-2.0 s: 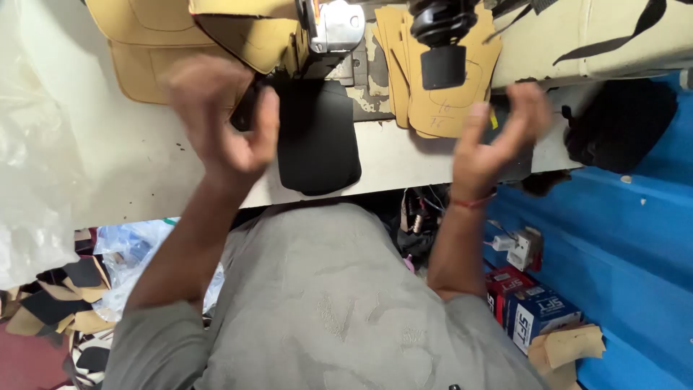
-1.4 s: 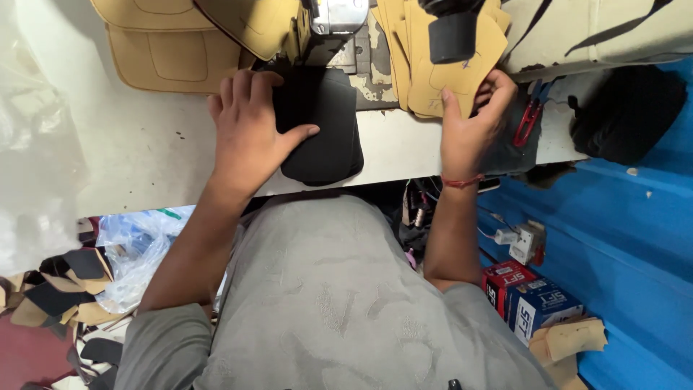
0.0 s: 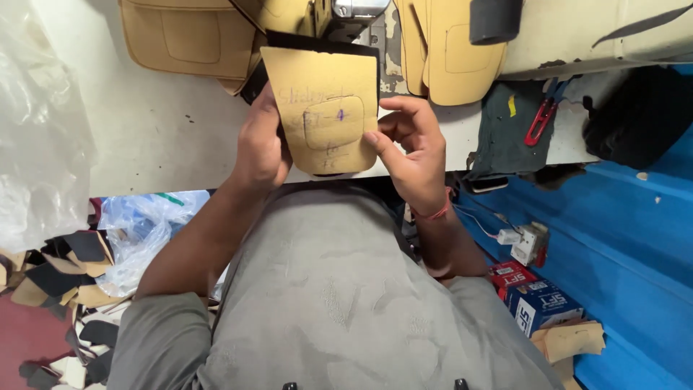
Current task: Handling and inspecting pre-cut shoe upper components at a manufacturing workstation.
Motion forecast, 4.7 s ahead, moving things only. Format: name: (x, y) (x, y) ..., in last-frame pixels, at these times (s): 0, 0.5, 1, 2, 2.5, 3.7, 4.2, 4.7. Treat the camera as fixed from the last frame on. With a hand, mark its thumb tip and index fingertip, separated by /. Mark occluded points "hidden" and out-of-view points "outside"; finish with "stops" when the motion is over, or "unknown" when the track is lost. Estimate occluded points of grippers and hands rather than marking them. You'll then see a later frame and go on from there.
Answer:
tan shoe upper piece with handwriting: (325, 112) (320, 106) (297, 84) (292, 48) (289, 43) (291, 0) (254, 5) (223, 18)
black fabric lining piece: (330, 97) hidden hidden hidden hidden hidden hidden (223, 33)
left hand: (279, 90)/(309, 66) (302, 102)/(312, 75) (278, 82)/(273, 44) (257, 20)/outside (279, 91)/(294, 59) outside outside (274, 40)/(293, 56)
right hand: (369, 136)/(381, 105) (366, 133)/(377, 113) (358, 105)/(357, 106) (659, 88)/(688, 55) (343, 123)/(333, 117) (321, 114)/(312, 122) (308, 136)/(308, 132) (301, 144)/(303, 138)

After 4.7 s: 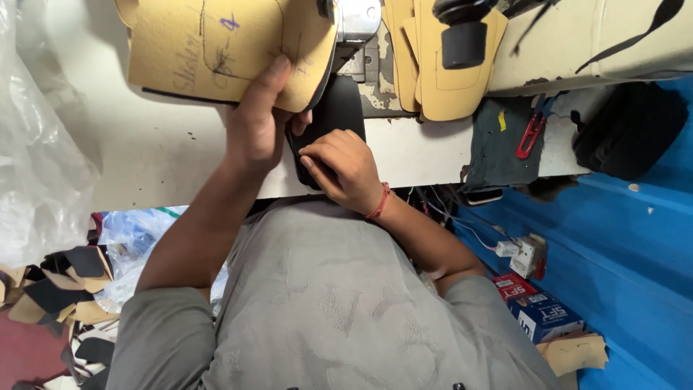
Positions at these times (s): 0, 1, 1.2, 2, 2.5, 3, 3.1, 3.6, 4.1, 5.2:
tan shoe upper piece with handwriting: (233, 46) (244, 45) (244, 41) (256, 46) (302, 79) (291, 58) (287, 66) (289, 65) (291, 53) (297, 11)
left hand: (279, 65)/(297, 78) (291, 61)/(291, 66) (289, 51)/(291, 50) (274, 46)/(319, 58) (317, 85)/(361, 79) (252, 33)/outside (274, 50)/outside (274, 74)/(226, 23) (285, 93)/(259, 53) outside/(246, 13)
right hand: (303, 160)/(305, 154) (304, 156)/(306, 151) (303, 160)/(306, 153) (305, 166)/(313, 150) (318, 153)/(315, 124) (327, 136)/(322, 125) (326, 139)/(323, 135) (340, 142)/(337, 139) (344, 135)/(336, 137) (565, 91)/(587, 74)

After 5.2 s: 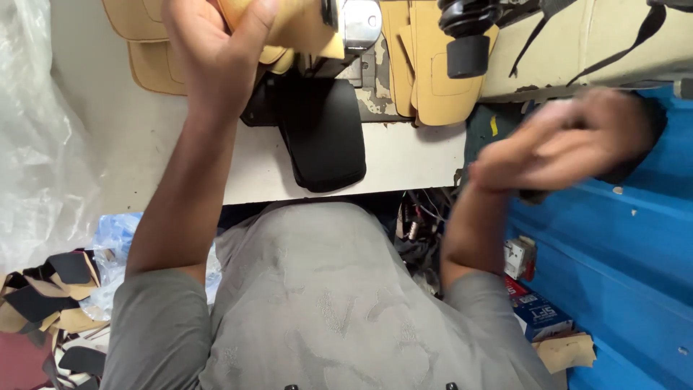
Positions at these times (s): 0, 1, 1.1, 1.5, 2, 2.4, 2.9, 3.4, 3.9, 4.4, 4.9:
tan shoe upper piece with handwriting: (295, 22) hidden hidden hidden hidden (270, 45) stops
plain tan shoe upper piece: (448, 74) (448, 74) (448, 74) (448, 74) (448, 74) (450, 73) (450, 76) (446, 74) (422, 110) (341, 151) (318, 142)
black fabric lining piece: (323, 132) (323, 132) (323, 132) (323, 132) (323, 132) (323, 132) (323, 132) (335, 133) (326, 136) (308, 125) (318, 129)
left hand: (269, 2)/(244, 24) (276, 149)/(280, 140) (282, 147)/(285, 140) (277, 136)/(277, 133) unknown
right hand: (555, 102)/(576, 86) (633, 91)/(682, 92) (635, 91)/(679, 89) (633, 95)/(674, 91) (598, 97)/(672, 106) (437, 101)/(483, 72) (437, 105)/(484, 72) (447, 91)/(467, 76) (429, 113)/(438, 102) (389, 167)/(396, 141) (351, 162)/(367, 125)

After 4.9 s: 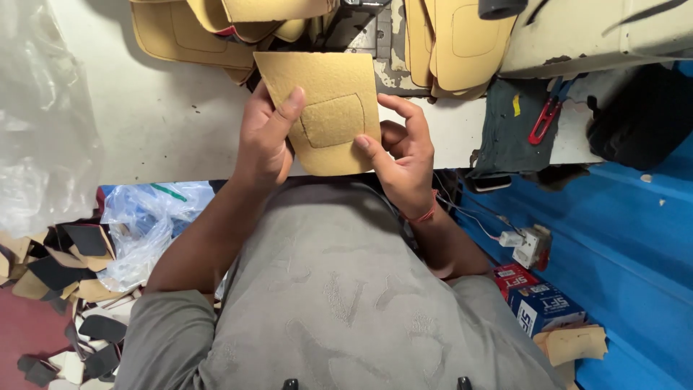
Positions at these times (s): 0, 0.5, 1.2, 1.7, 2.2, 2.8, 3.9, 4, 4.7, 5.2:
plain tan shoe upper piece: (327, 114) (316, 105) (302, 52) (303, 40) (306, 37) (299, 33) outside outside outside (248, 1)
left hand: (291, 90)/(305, 67) (290, 86)/(295, 58) (269, 12)/outside outside outside (286, 69)/(296, 54) outside outside (277, 13)/(284, 6) (260, 10)/(279, 15)
right hand: (362, 139)/(380, 98) (362, 132)/(375, 96) (363, 75)/(357, 75) (665, 73)/outside (405, 106)/(409, 80) (355, 116)/(339, 116) (334, 120)/(327, 114) (332, 132)/(329, 123) (323, 124)/(324, 118) (323, 126)/(324, 120)

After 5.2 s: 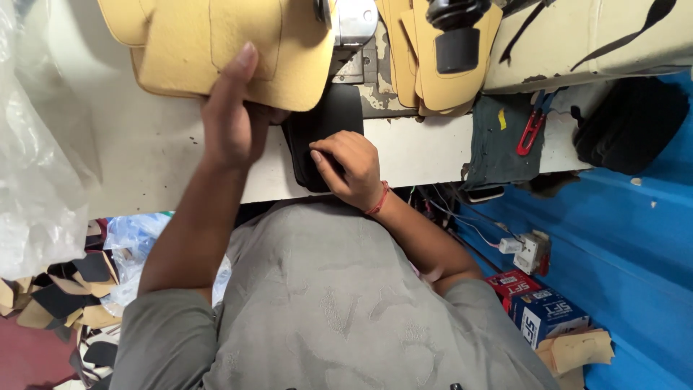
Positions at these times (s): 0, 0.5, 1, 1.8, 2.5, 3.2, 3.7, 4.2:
plain tan shoe upper piece: (238, 46) (258, 50) (247, 46) (247, 60) (292, 62) (291, 77) (287, 64) (285, 49)
left hand: (250, 54)/(268, 56) (263, 63)/(286, 67) (259, 38)/(288, 53) (269, 54)/(317, 67) (266, 66)/(243, 18) (279, 80)/(227, 31) (287, 98)/(247, 46) (288, 62)/(239, 10)
right hand: (315, 152)/(315, 147) (314, 152)/(314, 144) (313, 154)/(314, 149) (316, 160)/(322, 152) (337, 142)/(339, 130) (343, 162)/(334, 155) (346, 140)/(336, 146) (343, 108)/(334, 119)

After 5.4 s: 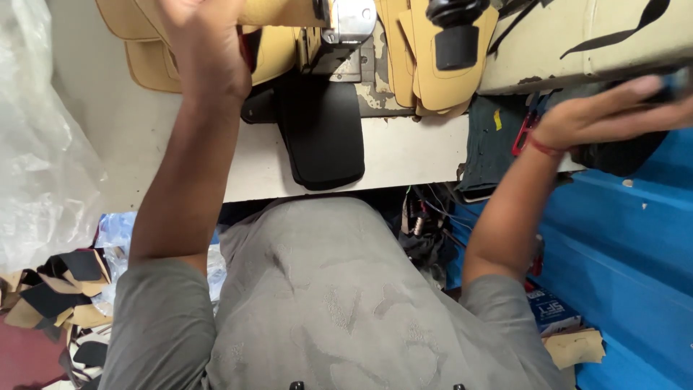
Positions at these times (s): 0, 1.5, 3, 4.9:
black fabric lining piece: hidden (290, 104) (294, 95) (260, 44)
left hand: outside (285, 115)/(277, 112) (274, 73)/(274, 70) (244, 41)/(202, 12)
right hand: (639, 94)/outside (640, 81)/outside (627, 82)/(652, 73) unknown

